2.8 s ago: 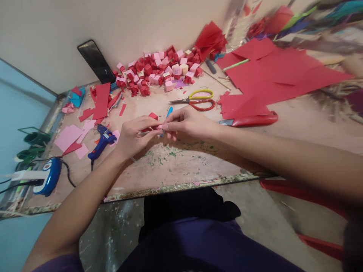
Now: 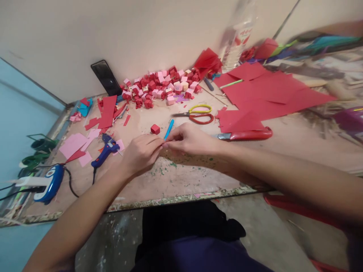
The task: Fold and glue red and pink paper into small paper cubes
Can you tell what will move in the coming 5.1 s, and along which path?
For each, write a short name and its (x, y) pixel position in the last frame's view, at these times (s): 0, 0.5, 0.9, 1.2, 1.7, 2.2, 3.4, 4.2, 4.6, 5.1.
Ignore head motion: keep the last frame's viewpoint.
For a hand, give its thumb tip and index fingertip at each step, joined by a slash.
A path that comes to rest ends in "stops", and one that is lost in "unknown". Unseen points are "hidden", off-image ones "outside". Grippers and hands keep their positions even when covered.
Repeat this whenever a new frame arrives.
small folded pink paper strip: (164, 142) (164, 142) (165, 143) (163, 141) (163, 142) (163, 146) (163, 142) (163, 145) (166, 147) (170, 150)
left hand: (165, 145)/(165, 146) (164, 146)/(166, 144) (165, 148)/(167, 146) (164, 141)/(163, 144) (164, 145)/(165, 145) (166, 149)/(166, 149) (166, 147)/(163, 143) (167, 149)/(163, 146) (168, 150)/(168, 147) (168, 154)/(171, 151)

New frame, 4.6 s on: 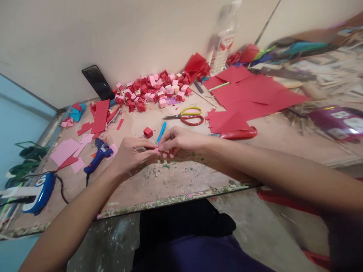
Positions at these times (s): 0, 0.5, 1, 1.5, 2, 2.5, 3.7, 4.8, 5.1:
small folded pink paper strip: (159, 150) (162, 152) (156, 149) (157, 149) (155, 146) (156, 145) (155, 140) (156, 142) (157, 144)
left hand: (161, 152)/(161, 149) (161, 156)/(163, 153) (157, 153)/(155, 154) (160, 152)/(158, 152) (157, 146)/(157, 146) (157, 146)/(159, 144) (157, 142)/(155, 139) (155, 144)/(157, 143) (157, 145)/(157, 144)
right hand: (156, 151)/(159, 155) (158, 153)/(163, 156) (154, 152)/(156, 153) (156, 152)/(158, 153) (155, 148)/(152, 149) (154, 147)/(155, 149) (155, 141)/(155, 146) (158, 142)/(157, 145) (159, 143)/(157, 146)

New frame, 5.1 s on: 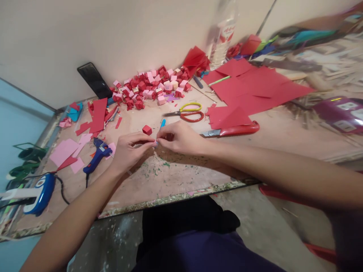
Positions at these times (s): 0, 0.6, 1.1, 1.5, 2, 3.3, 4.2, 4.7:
right hand: (158, 141)/(157, 144) (156, 139)/(153, 144) (154, 147)/(156, 146) (155, 150)/(155, 152) (153, 147)/(160, 149) (152, 145)/(157, 148) (153, 149)/(158, 151) (153, 145)/(157, 147)

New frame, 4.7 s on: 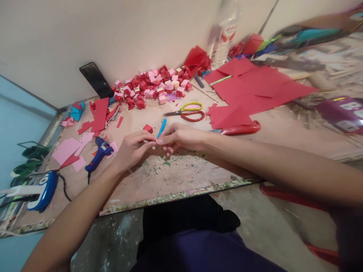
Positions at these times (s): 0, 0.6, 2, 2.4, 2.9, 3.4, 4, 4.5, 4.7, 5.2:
small folded pink paper strip: (157, 141) (157, 141) (157, 145) (158, 145) (158, 144) (154, 136) stops
blue hot glue gun: (100, 153) (100, 153) (100, 153) (100, 153) (100, 153) (100, 153) (101, 150) (101, 149) (100, 149) (91, 143)
left hand: (156, 142)/(158, 143) (156, 142)/(158, 142) (158, 144)/(160, 143) (158, 145)/(160, 144) (158, 145)/(161, 143) (154, 138)/(155, 136) (115, 109)/(115, 107) (106, 157)/(101, 148) (105, 155)/(101, 151) (104, 152)/(102, 146)
right hand: (154, 144)/(158, 146) (153, 144)/(158, 147) (153, 148)/(159, 153) (154, 148)/(164, 154) (154, 148)/(162, 152) (154, 142)/(150, 129) (154, 134)/(156, 132) stops

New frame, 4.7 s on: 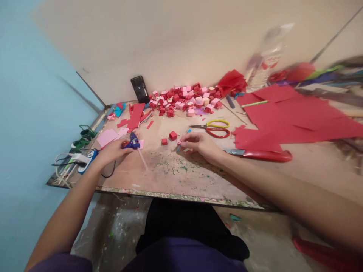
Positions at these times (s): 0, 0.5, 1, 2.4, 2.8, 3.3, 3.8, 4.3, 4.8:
blue hot glue gun: (132, 143) (132, 136) hidden (154, 141) stops

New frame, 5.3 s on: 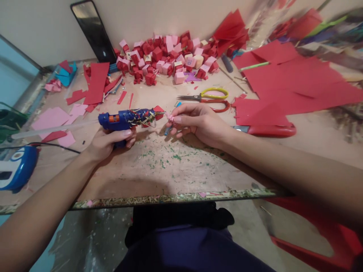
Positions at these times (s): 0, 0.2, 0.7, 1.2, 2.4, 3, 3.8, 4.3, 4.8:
small folded pink paper strip: (169, 117) (169, 116) (183, 104) (179, 109) (166, 134) (146, 170) hidden hidden hidden
blue hot glue gun: (125, 120) (123, 120) (84, 112) (82, 143) (74, 146) stops
larger red paper cube: (158, 111) (158, 111) (158, 111) (158, 111) (147, 172) (147, 172) (143, 174) (140, 175) (140, 177)
left hand: (133, 132)/(132, 129) (133, 131)/(130, 133) (94, 126)/(89, 119) (82, 148)/(80, 135) (149, 171)/(152, 165) (145, 176)/(150, 157) (136, 179)/(144, 162) (137, 179)/(142, 158) (139, 179)/(139, 172)
right hand: (171, 121)/(172, 118) (172, 119)/(172, 117) (182, 103)/(183, 102) (178, 107)/(179, 107) (165, 134)/(166, 131) (162, 167)/(156, 175) (147, 176)/(152, 181) (139, 176)/(152, 182) (138, 175)/(149, 182)

